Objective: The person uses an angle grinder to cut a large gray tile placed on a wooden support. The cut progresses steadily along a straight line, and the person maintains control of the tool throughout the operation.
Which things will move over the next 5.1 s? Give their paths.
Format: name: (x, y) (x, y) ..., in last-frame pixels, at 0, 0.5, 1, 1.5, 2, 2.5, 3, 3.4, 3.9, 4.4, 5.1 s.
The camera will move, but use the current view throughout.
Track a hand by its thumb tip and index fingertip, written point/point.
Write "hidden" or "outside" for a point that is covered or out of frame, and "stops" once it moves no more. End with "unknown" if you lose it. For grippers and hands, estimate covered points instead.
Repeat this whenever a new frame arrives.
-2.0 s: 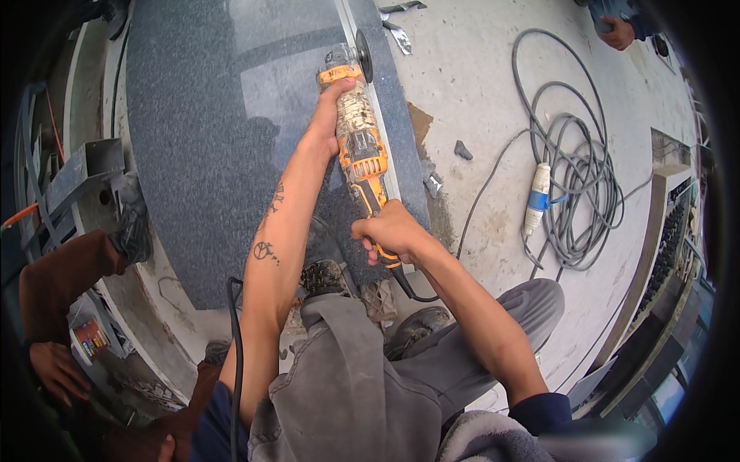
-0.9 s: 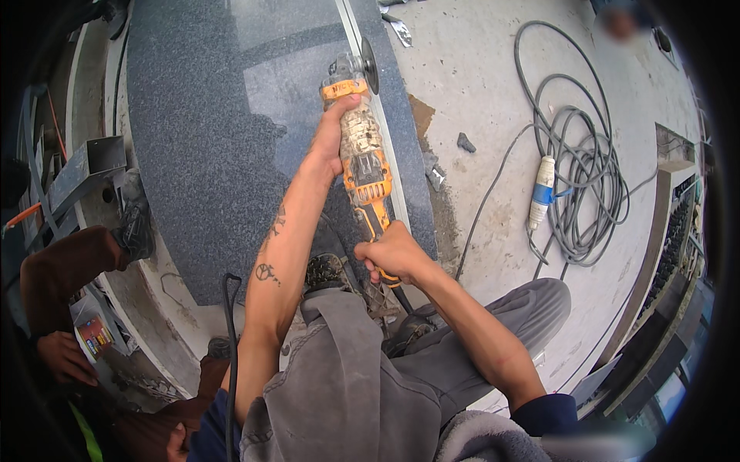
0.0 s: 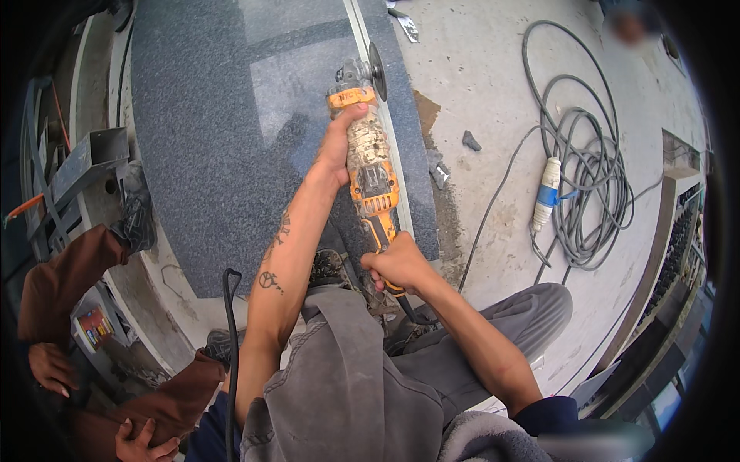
left hand: (362, 105)/(377, 114) (365, 114)/(378, 121) (367, 126)/(380, 133) (355, 76)/(369, 90) (362, 101)/(375, 109) (361, 97)/(374, 106) (359, 87)/(373, 99) (356, 71)/(368, 85) (358, 70)/(369, 83) (358, 74)/(371, 87) (362, 101)/(375, 110)
right hand: (365, 262)/(376, 270) (367, 270)/(377, 277) (370, 278)/(379, 286) (360, 238)/(369, 242) (363, 261)/(373, 266) (361, 258)/(373, 262) (361, 247)/(371, 252) (356, 224)/(366, 227) (358, 225)/(368, 228) (360, 226)/(370, 231) (365, 259)/(373, 264)

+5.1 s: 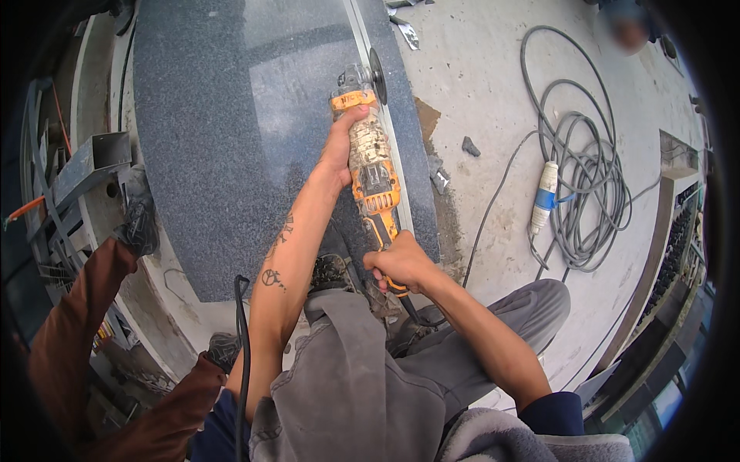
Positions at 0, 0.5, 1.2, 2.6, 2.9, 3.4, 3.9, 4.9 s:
left hand: (364, 109)/(377, 117) (363, 107)/(376, 116) (367, 113)/(379, 122) (368, 116)/(380, 123) (366, 100)/(377, 112) (370, 107)/(379, 113) (367, 110)/(379, 120) (369, 125)/(382, 136)

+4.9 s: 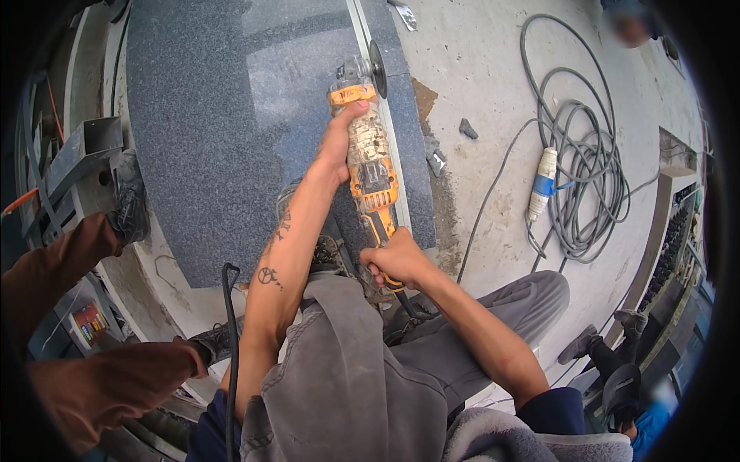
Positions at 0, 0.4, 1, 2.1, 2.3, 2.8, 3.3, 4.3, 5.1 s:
right hand: (362, 258)/(373, 263) (365, 265)/(376, 272) (367, 275)/(378, 281) (368, 289)/(378, 294) (368, 292)/(379, 298) (372, 296)/(379, 302) (363, 256)/(373, 262) (362, 249)/(373, 256) (364, 272)/(373, 277)

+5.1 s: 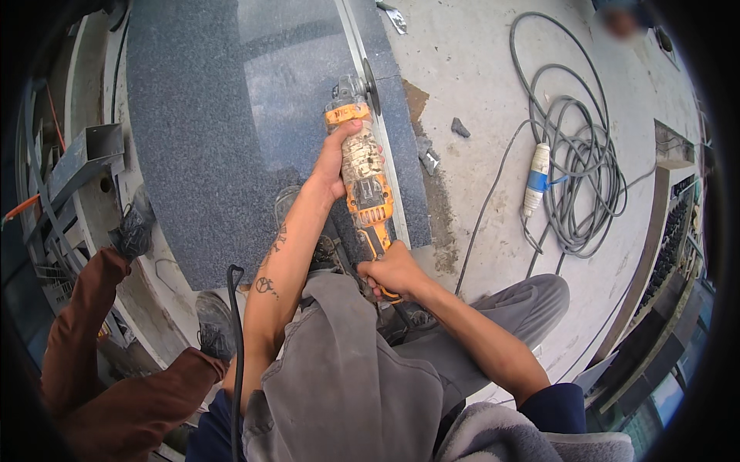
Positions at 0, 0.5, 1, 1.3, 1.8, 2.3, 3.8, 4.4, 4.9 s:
left hand: (358, 121)/(371, 127) (356, 108)/(369, 118) (357, 105)/(369, 117) (359, 125)/(372, 132) (361, 130)/(374, 137) (362, 133)/(374, 141) (363, 139)/(375, 146) stops
right hand: (360, 269)/(369, 274) (360, 257)/(370, 264) (360, 254)/(369, 260) (362, 273)/(372, 280) (364, 278)/(375, 284) (365, 280)/(374, 285) (365, 285)/(375, 292) stops

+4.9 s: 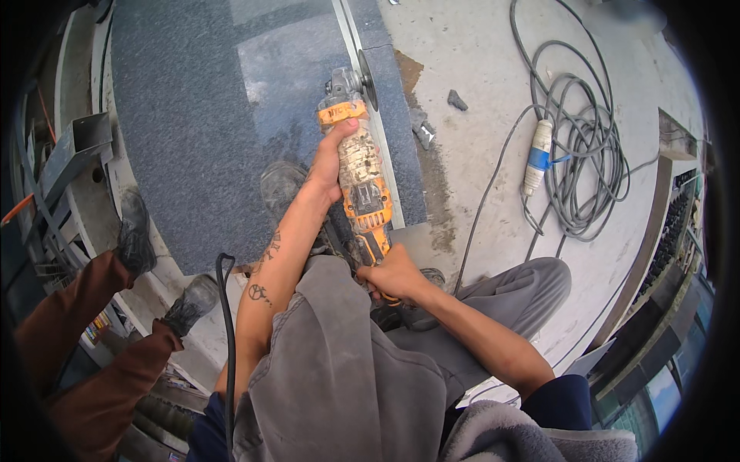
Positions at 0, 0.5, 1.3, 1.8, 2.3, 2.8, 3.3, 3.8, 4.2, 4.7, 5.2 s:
right hand: (359, 270)/(369, 277) (361, 274)/(371, 281) (357, 269)/(369, 275) (361, 276)/(369, 282) (360, 282)/(371, 289) (363, 288)/(372, 294) (353, 249)/(364, 256) (355, 251)/(366, 259) (357, 263)/(367, 272) (358, 272)/(367, 279) (358, 272)/(369, 278)

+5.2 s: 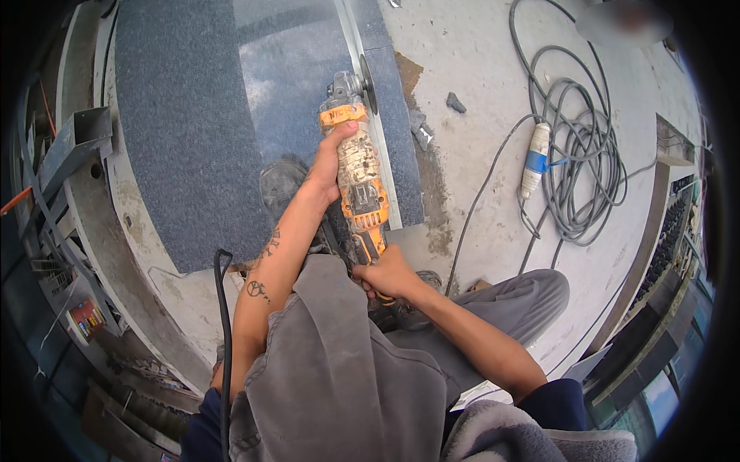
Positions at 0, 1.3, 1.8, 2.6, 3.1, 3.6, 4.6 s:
left hand: (353, 120)/(367, 127) (356, 128)/(368, 134) (356, 137)/(369, 147) (353, 110)/(366, 119) outside (71, 203)/(95, 176) (305, 84)/(329, 79)
right hand: (355, 272)/(365, 278) (358, 278)/(368, 286) (358, 283)/(366, 290) (354, 261)/(364, 268) (352, 165)/(369, 172) (300, 252)/(309, 245) (347, 245)/(361, 249)

